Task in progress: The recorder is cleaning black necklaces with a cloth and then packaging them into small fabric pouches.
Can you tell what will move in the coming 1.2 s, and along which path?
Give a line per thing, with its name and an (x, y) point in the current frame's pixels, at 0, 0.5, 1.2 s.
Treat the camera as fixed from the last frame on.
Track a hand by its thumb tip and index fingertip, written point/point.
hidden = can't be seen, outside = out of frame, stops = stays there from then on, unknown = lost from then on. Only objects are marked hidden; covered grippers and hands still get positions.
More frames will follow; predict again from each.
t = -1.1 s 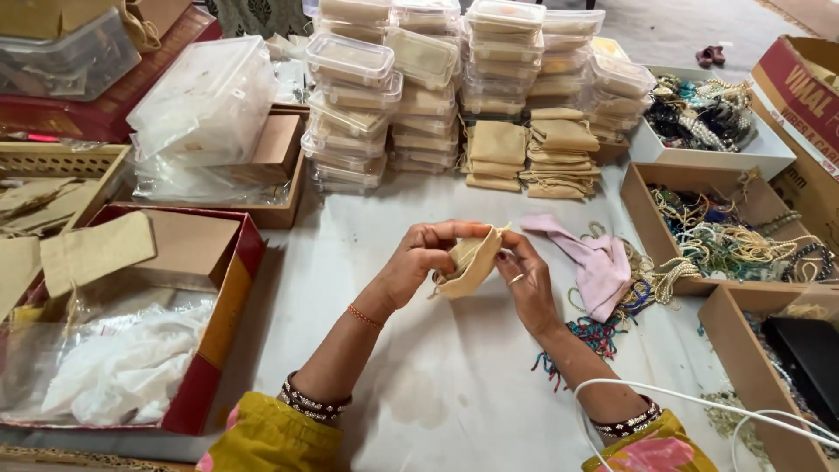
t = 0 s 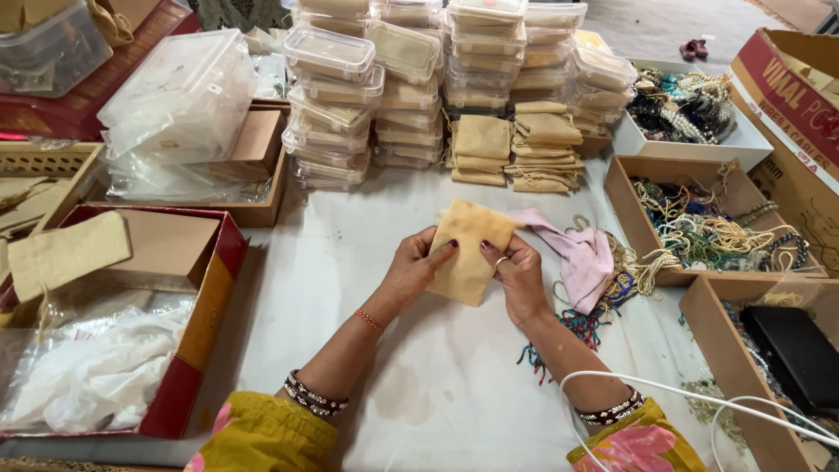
right hand: (485, 245)/(479, 238) (470, 264)/(467, 250) (484, 257)/(480, 246)

